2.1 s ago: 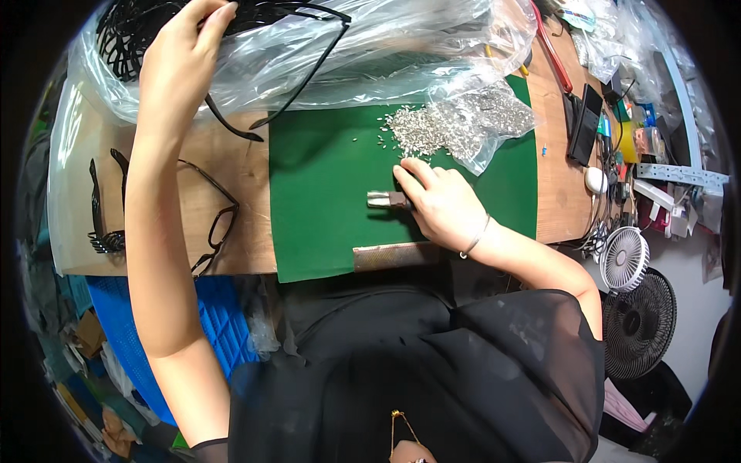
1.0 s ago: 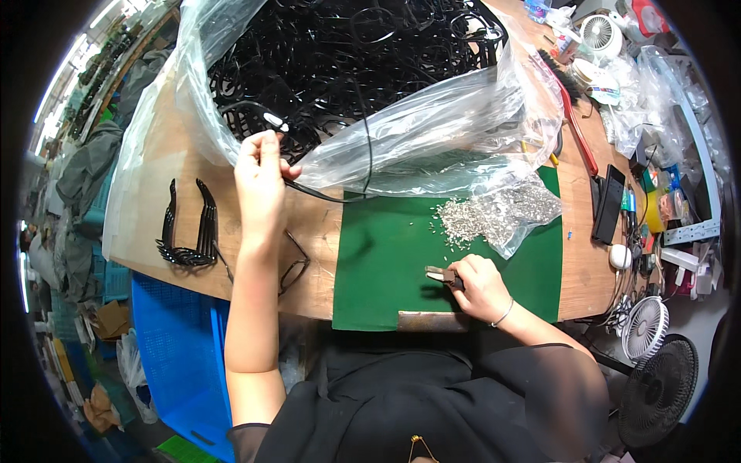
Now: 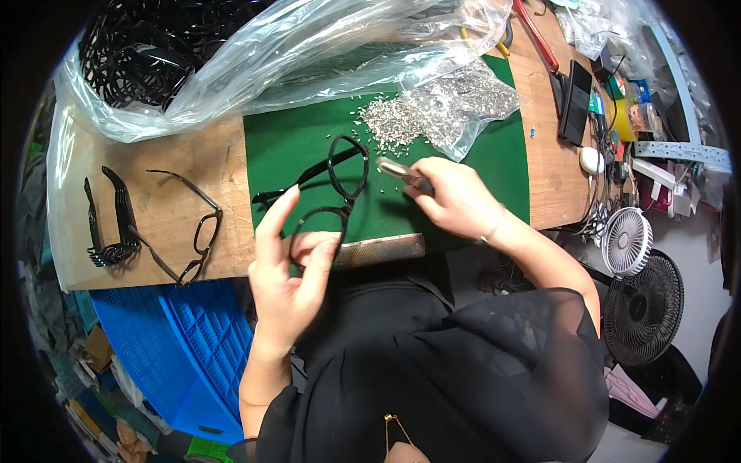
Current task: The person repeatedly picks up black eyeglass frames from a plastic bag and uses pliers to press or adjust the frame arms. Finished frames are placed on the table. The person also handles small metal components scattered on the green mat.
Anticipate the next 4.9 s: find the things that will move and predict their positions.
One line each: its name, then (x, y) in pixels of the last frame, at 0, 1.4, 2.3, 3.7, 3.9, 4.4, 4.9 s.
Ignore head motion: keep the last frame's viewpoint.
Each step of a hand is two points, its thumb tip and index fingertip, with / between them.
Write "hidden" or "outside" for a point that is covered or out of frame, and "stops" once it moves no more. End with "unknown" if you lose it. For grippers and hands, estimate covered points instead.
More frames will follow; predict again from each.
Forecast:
metal pliers with dark handles: (412, 178) (411, 202) (398, 269) (382, 187) (381, 187) (396, 196) (391, 199)
black eyeglass frame: (345, 203) (302, 185) (323, 193) (347, 280) (353, 289) (362, 273) (364, 271)
left hand: (323, 242)/(288, 190) (382, 251)/(295, 200) (373, 278)/(306, 195) (358, 278)/(351, 255) (370, 287)/(350, 246) (385, 282)/(356, 239) (391, 283)/(359, 239)
right hand: (416, 195)/(420, 184) (374, 239)/(381, 231) (401, 294)/(408, 271) (393, 198)/(392, 183) (393, 197)/(389, 183) (360, 226)/(366, 221) (363, 225)/(363, 225)

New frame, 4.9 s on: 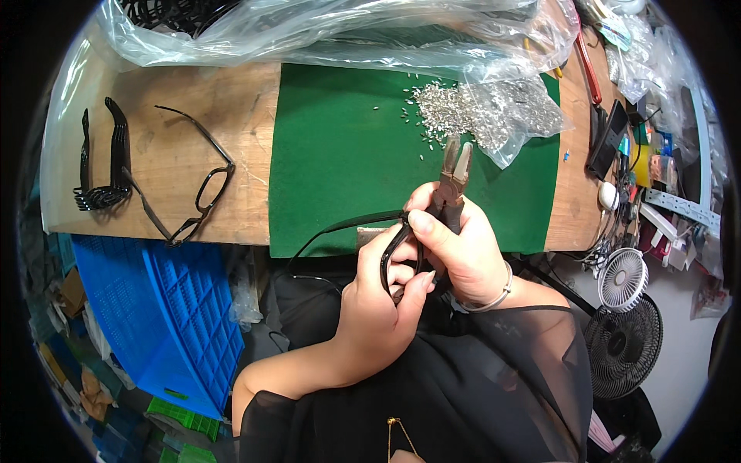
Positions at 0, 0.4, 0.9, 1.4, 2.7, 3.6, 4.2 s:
metal pliers with dark handles: (449, 193) (452, 198) (460, 208) (464, 207) (468, 211) (431, 279) (429, 219)
black eyeglass frame: (399, 264) (410, 287) (410, 282) (411, 286) (417, 293) (372, 299) (243, 253)
left hand: (421, 280)/(398, 228) (427, 302)/(410, 233) (429, 297)/(406, 230) (425, 301)/(409, 236) (429, 308)/(415, 241) (385, 326)/(398, 296) (286, 271)/(276, 244)
right hand: (415, 215)/(409, 213) (422, 224)/(412, 216) (419, 230)/(418, 211) (420, 234)/(418, 218) (433, 235)/(420, 223) (433, 279)/(435, 258) (425, 226)/(424, 209)

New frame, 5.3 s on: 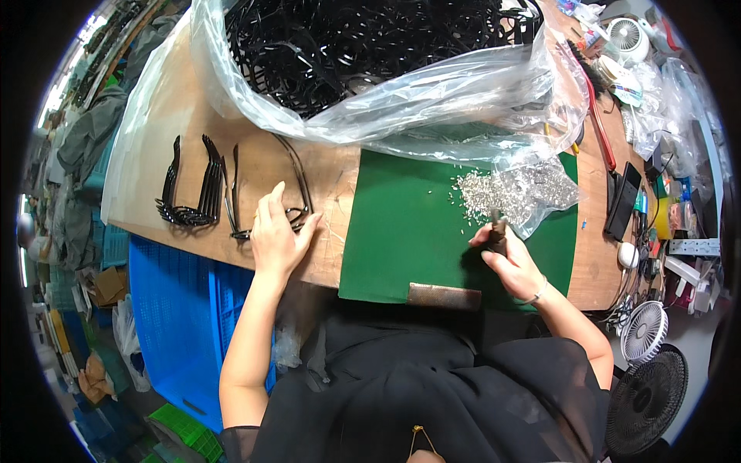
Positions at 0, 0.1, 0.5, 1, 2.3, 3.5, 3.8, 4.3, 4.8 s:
metal pliers with dark handles: (498, 235) (502, 238) (491, 253) (454, 244) (476, 236) (490, 273) (489, 267) (473, 271) (454, 316)
black eyeglass frame: hidden hidden hidden (382, 234) (410, 226) (425, 228) (423, 227) (433, 230) (428, 239)
left hand: (316, 215)/(282, 186) (318, 212)/(289, 180) (335, 57)/(324, 62) (428, 247)/(414, 246) (428, 296)/(373, 223) (458, 299)/(409, 236) (461, 297)/(410, 239) (451, 312)/(408, 231) (440, 319)/(402, 235)
right hand: (484, 257)/(478, 235) (490, 261)/(481, 239) (470, 260)/(474, 257) (462, 252)/(463, 226) (479, 250)/(483, 242) (458, 289)/(457, 276) (460, 285)/(456, 276) (453, 296)/(449, 299) (454, 335)/(468, 322)

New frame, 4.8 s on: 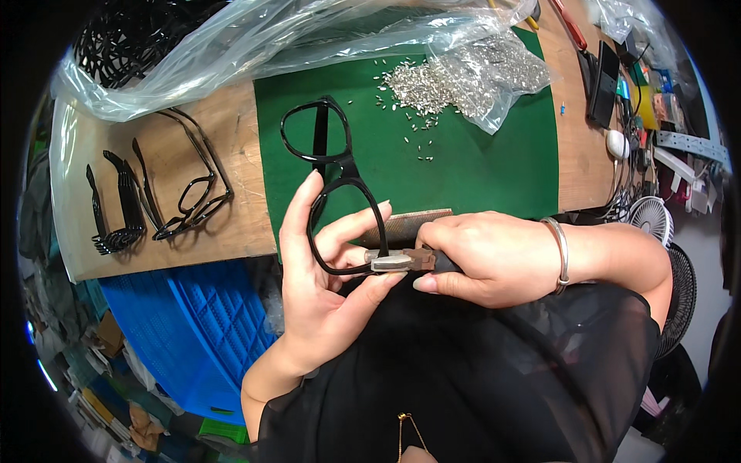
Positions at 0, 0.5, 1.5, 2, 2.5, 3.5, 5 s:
metal pliers with dark handles: (419, 260) (422, 242) (417, 149) (442, 180) (458, 177) (430, 236) (402, 144)
black eyeglass frame: (347, 169) (348, 177) (348, 262) (404, 259) (407, 278) (379, 265) (338, 230)
left hand: (397, 274)/(310, 175) (390, 272)/(328, 182) (305, 258)/(320, 243) (417, 263)/(387, 216) (404, 293)/(388, 234) (380, 296)/(374, 255) (354, 270)/(347, 231)
right hand: (424, 288)/(441, 261) (426, 273)/(420, 252) (427, 161)/(433, 150) (401, 206)/(407, 198) (421, 217)/(423, 198) (430, 249)/(427, 222) (381, 174)/(369, 163)

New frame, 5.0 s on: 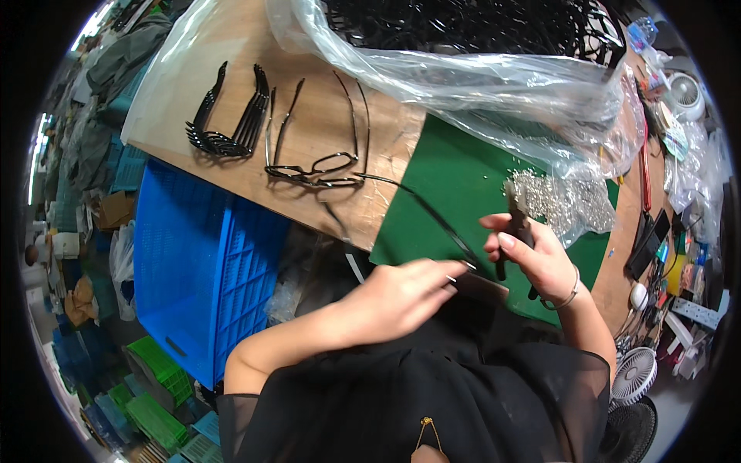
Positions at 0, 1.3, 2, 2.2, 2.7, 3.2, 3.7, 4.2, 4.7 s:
metal pliers with dark handles: (519, 226) (515, 237) (531, 247) (521, 243) (512, 265) (514, 264) (530, 237) (511, 231) (524, 240)
black eyeglass frame: (316, 178) (316, 178) (281, 187) stops
black eyeglass frame: (313, 170) (313, 170) (278, 184) stops
black eyeglass frame: (419, 262) (327, 205) (281, 194) stops
black eyeglass frame: hidden hidden hidden hidden (361, 12) (270, 40) (461, 206) (464, 210) (471, 197)
stack of black eyeglass frames: (223, 133) (205, 142) stops
left hand: (447, 293)/(461, 262) (222, 151)/(210, 154) (324, 177)/(308, 159) (361, 16)/(342, 3) (315, 3)/(332, 9) (218, 30)/(278, 54) (460, 275)/(440, 206) (469, 295)/(442, 203) (481, 281)/(456, 194)
right hand: (501, 237)/(486, 226) (500, 252)/(502, 246) (511, 253)/(513, 249) (507, 253)/(510, 247) (504, 272)/(508, 262) (515, 274)/(517, 254) (526, 250)/(532, 239) (514, 246)/(520, 237) (513, 249)/(521, 236)

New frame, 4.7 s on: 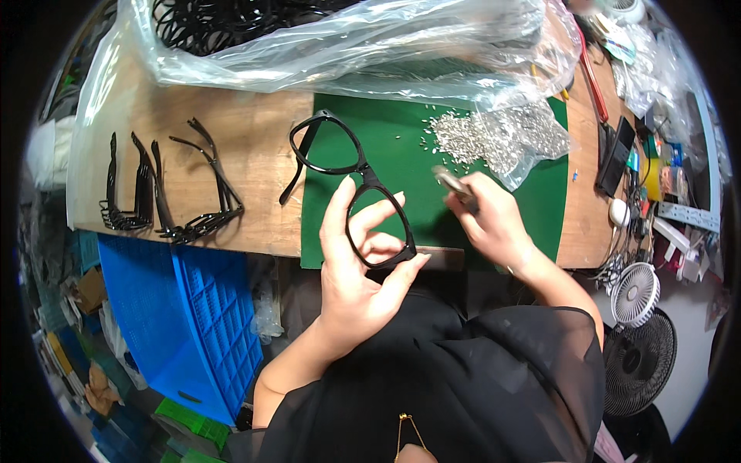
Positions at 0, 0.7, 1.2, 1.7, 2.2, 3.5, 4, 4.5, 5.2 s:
metal pliers with dark handles: (462, 193) (460, 216) (468, 221) (458, 221) (468, 244) (461, 233) (434, 265) (427, 262) (425, 260)
black eyeglass frame: (368, 175) (381, 165) (375, 163) (379, 175) (384, 176) (384, 168) (360, 172) (376, 175) (381, 182)
left hand: (415, 261)/(344, 179) (428, 245)/(360, 175) (432, 250)/(357, 181) (429, 269)/(353, 180) (427, 266)/(355, 182) (421, 265)/(362, 171) (400, 281)/(334, 170) (404, 279)/(346, 177) (404, 277)/(352, 179)
right hand: (453, 207)/(457, 191) (426, 236)/(428, 224) (428, 241)/(427, 235) (427, 258)/(421, 256) (427, 263)/(426, 249) (424, 260)/(421, 255) (425, 296)/(428, 274) (421, 288)/(444, 270) (419, 290)/(432, 275)

